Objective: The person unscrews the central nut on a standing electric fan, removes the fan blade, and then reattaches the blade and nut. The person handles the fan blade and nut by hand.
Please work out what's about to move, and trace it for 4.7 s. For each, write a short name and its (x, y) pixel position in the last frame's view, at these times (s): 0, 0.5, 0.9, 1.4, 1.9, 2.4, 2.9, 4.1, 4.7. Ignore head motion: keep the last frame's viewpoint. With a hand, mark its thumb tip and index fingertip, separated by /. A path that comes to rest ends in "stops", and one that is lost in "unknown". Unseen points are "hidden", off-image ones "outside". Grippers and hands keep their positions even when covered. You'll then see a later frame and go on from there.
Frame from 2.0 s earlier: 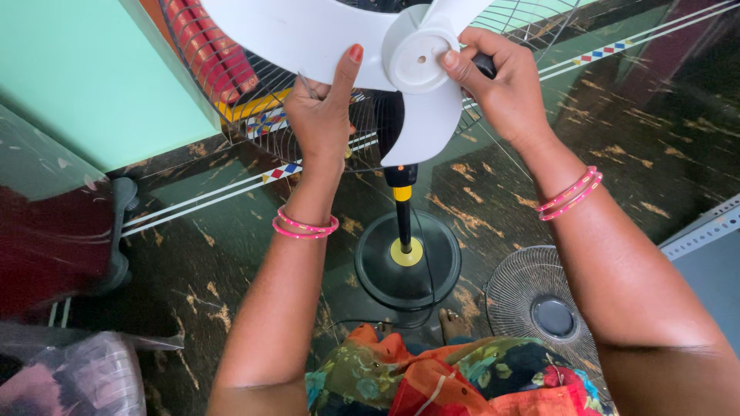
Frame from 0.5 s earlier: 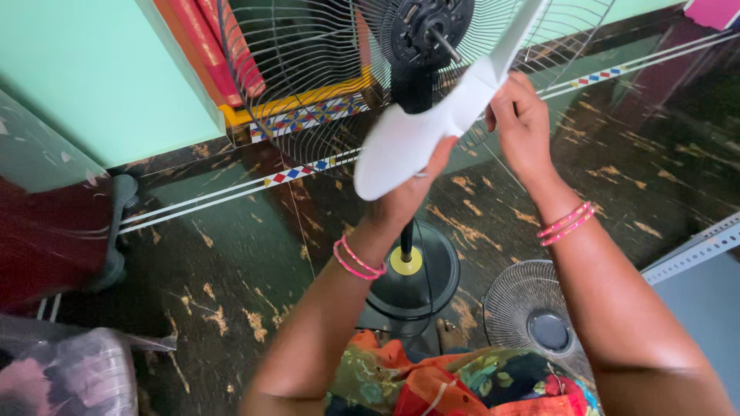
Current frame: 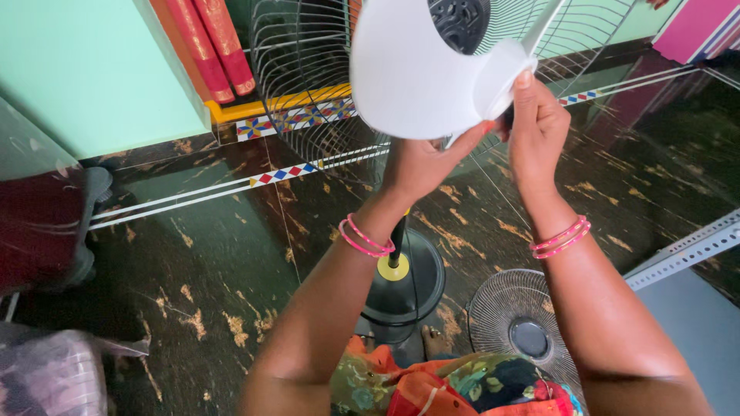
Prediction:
white three-blade fan propeller: (495, 79) (484, 81) (476, 87) (483, 91) (484, 99) (489, 95) (490, 86) (499, 80) (460, 65)
black plastic blade nut: (508, 118) (516, 109) (510, 113) (515, 121) (513, 124) (517, 121) (520, 114) (520, 105) (493, 92)
small yellow-handled screwdriver: hidden hidden (391, 124) (396, 125) (393, 137) (400, 133) (390, 111) (406, 113) (372, 100)
left hand: (483, 129)/(476, 103) (450, 112)/(444, 98) (443, 102)/(437, 102) (448, 106)/(440, 99) (448, 115)/(438, 93) (452, 113)/(444, 92) (455, 106)/(439, 94) (465, 99)/(443, 76) (423, 79)/(410, 72)
right hand: (522, 82)/(498, 97) (489, 89)/(476, 86) (481, 96)/(470, 83) (484, 104)/(476, 91) (483, 109)/(476, 92) (486, 106)/(479, 86) (491, 99)/(481, 80) (491, 87)/(473, 89) (460, 76)/(463, 61)

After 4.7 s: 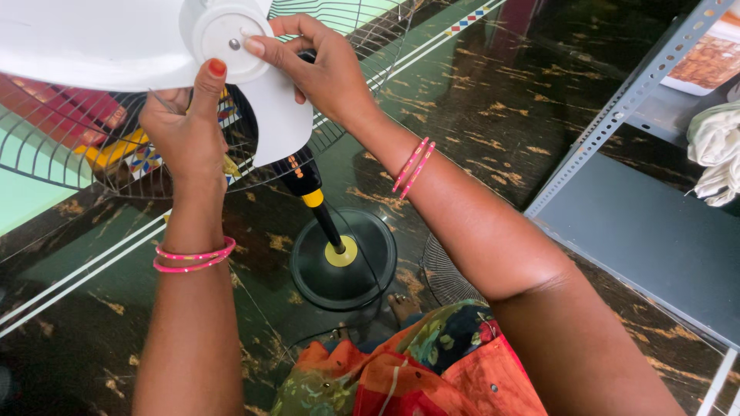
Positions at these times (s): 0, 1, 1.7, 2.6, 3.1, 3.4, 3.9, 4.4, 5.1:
white three-blade fan propeller: (228, 38) (235, 35) (235, 35) (235, 35) (235, 35) (235, 35) (235, 35) (235, 35) (250, 32)
black plastic blade nut: (305, 55) (334, 64) (346, 90) (386, 133) (387, 186) (368, 136) (347, 72) (301, 70) (302, 70)
small yellow-handled screwdriver: (169, 104) (218, 175) (298, 241) (283, 227) (277, 225) (285, 210) hidden hidden (231, 146)
left hand: (214, 64)/(205, 59) (256, 139)/(236, 118) (285, 232)/(299, 224) (248, 204)/(239, 191) (260, 177)/(258, 165) (281, 178)/(278, 162) (293, 181)/(295, 168) (291, 187)/(305, 194) (256, 105)/(245, 124)
right hand: (255, 49)/(262, 30) (296, 50)/(295, 37) (355, 72)/(330, 68) (402, 111)/(367, 100) (408, 174)/(383, 168) (387, 134)/(376, 117) (340, 91)/(354, 60) (296, 94)/(290, 52) (297, 92)/(299, 44)

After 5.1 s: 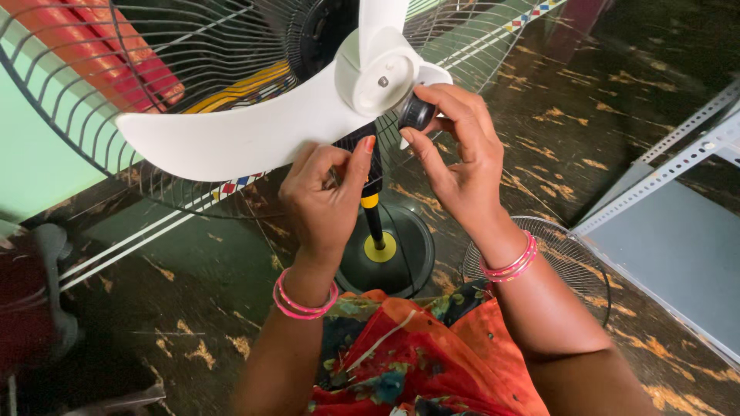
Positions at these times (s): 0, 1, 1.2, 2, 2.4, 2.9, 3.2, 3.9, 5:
white three-blade fan propeller: (376, 75) (373, 61) (372, 63) (373, 53) (363, 51) (362, 52) (368, 56) (375, 52) (377, 49)
black plastic blade nut: (417, 111) (390, 92) (415, 93) (384, 88) (388, 79) (389, 77) (392, 86) (388, 80) (386, 80)
small yellow-handled screwdriver: (335, 179) (313, 97) (325, 98) (338, 99) (339, 98) (337, 98) (342, 98) (333, 94) (330, 91)
left hand: (364, 141)/(350, 158) (368, 82)/(351, 75) (371, 82)/(359, 75) (376, 77)/(358, 69) (374, 72)/(360, 65) (372, 73)/(358, 66) (376, 77)/(354, 72) (373, 63)/(353, 73) (367, 64)/(347, 75)
right hand: (406, 131)/(422, 88) (386, 120)/(399, 74) (407, 116)/(423, 69) (384, 111)/(396, 74) (375, 97)/(400, 62) (378, 97)/(419, 97) (386, 115)/(422, 109) (380, 105)/(416, 95) (380, 105)/(413, 82)

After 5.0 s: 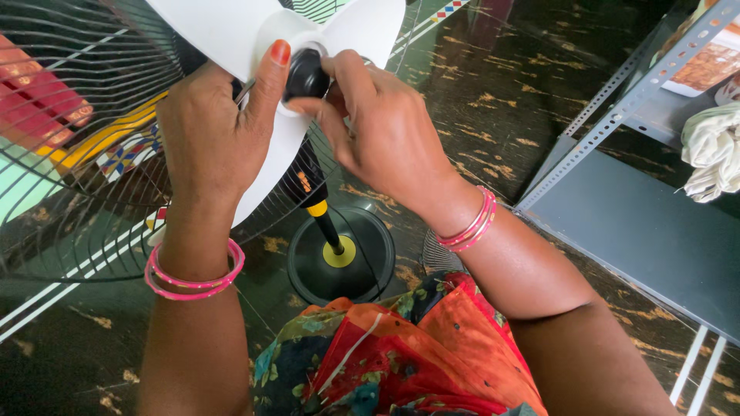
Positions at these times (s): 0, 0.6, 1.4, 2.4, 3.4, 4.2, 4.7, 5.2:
white three-blade fan propeller: (289, 40) (290, 42) (290, 43) (287, 44) (290, 51) (295, 50) (294, 56) (293, 62)
right hand: (303, 103)/(336, 74) (301, 115)/(336, 83) (295, 116)/(347, 101) (292, 87)/(335, 91) (296, 116)/(351, 99) (302, 107)/(330, 72) (319, 97)/(336, 88) (311, 78)/(342, 111)

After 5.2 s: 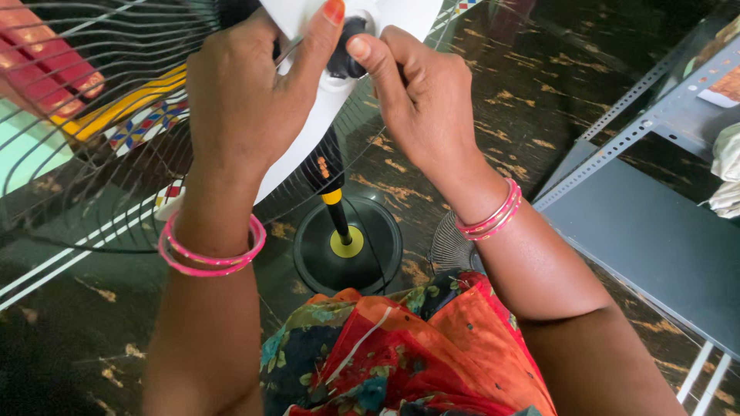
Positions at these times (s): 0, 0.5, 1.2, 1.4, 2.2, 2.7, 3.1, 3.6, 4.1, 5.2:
black plastic blade nut: (349, 51) (357, 47) (354, 47) (354, 54) (354, 66) (354, 56) (359, 54) (348, 70) (351, 65) (351, 57)
small yellow-handled screwdriver: (286, 54) (295, 53) (293, 51) (297, 55) (296, 62) stops
left hand: (337, 12)/(313, 31) (339, 22)/(296, 63) (334, 19)/(297, 53) (336, 22)/(307, 43) (340, 30)/(316, 39) (337, 29)/(311, 46) (339, 33)/(315, 40) (336, 29)/(313, 45) (340, 29)/(316, 41) (336, 27)/(306, 52)
right hand: (354, 41)/(379, 82) (355, 56)/(381, 98) (352, 80)/(385, 64) (351, 80)/(365, 41) (347, 96)/(397, 10) (359, 93)/(353, 55) (350, 80)/(388, 39) (346, 103)/(369, 25) (351, 91)/(355, 57) (350, 93)/(353, 56)

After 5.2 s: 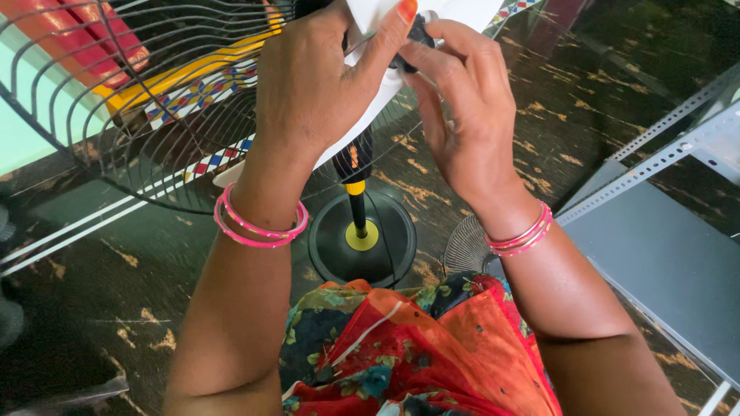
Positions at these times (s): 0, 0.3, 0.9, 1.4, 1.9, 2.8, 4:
white three-blade fan propeller: (395, 18) (397, 14) (390, 5) (391, 5) (393, 7) (395, 10) (392, 14)
small yellow-handled screwdriver: (356, 49) (355, 50) (347, 45) (349, 47) (348, 47) (350, 51) (342, 37)
left hand: (403, 16)/(366, 39) (406, 19)/(382, 24) (396, 20)/(378, 21) (398, 20)/(379, 21) (401, 18)/(376, 23) (405, 19)/(373, 31) (393, 2)/(356, 48)
right hand: (406, 81)/(418, 44) (398, 66)/(434, 28) (386, 73)/(418, 28) (389, 77)/(424, 35) (397, 80)/(430, 45) (401, 79)/(441, 42) (380, 65)/(427, 56)

